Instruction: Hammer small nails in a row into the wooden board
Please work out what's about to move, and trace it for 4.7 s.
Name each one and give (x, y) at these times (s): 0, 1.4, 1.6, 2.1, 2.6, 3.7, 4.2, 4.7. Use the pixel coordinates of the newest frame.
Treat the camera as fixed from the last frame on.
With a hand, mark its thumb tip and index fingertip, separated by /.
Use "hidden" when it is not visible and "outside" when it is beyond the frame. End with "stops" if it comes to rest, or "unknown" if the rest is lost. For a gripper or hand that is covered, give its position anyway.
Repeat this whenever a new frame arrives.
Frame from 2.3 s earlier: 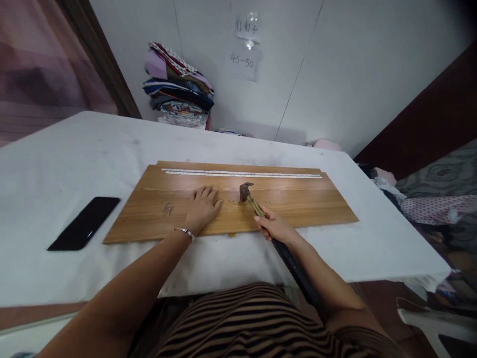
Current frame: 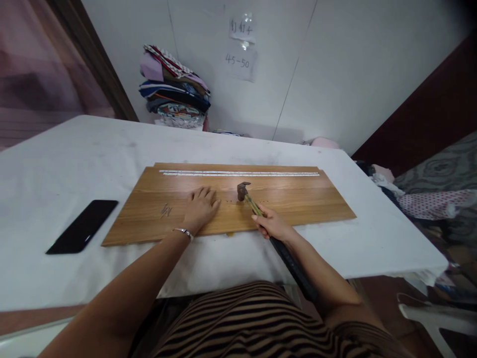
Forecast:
claw hammer with black grip: (272, 236) (271, 236) (271, 236) (276, 232) (293, 223) stops
small metal nail: hidden hidden hidden hidden hidden hidden (164, 192) (186, 191)
left hand: (217, 200)/(216, 194) (216, 200)/(216, 194) (216, 200)/(216, 194) (213, 199)/(215, 196) (201, 211)/(206, 212) (165, 211)/(163, 210) (166, 198)/(164, 199) (191, 187)/(182, 193)
right hand: (248, 217)/(246, 204) (246, 217)/(245, 205) (246, 217)/(244, 204) (254, 214)/(257, 208) (285, 209)/(283, 205) (280, 205)/(275, 202) stops

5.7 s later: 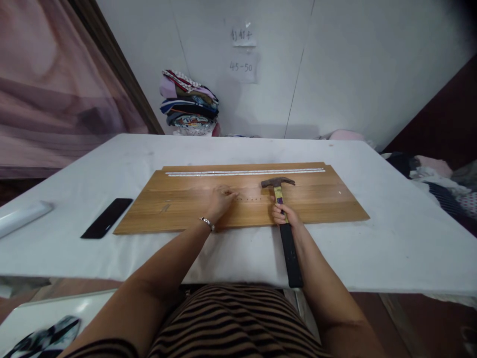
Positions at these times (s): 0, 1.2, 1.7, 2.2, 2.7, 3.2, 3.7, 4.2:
claw hammer with black grip: (285, 225) (285, 225) (284, 225) (278, 231) (266, 236) stops
left hand: (237, 193)/(233, 199) (238, 199)/(237, 202) (237, 199)/(236, 194) (207, 196)/(207, 194) (209, 197)/(211, 195) stops
right hand: (271, 204)/(271, 199) (271, 203)/(268, 201) (269, 206)/(268, 200) (260, 214)/(265, 210) (242, 217)/(246, 198) (238, 216)/(243, 199) stops

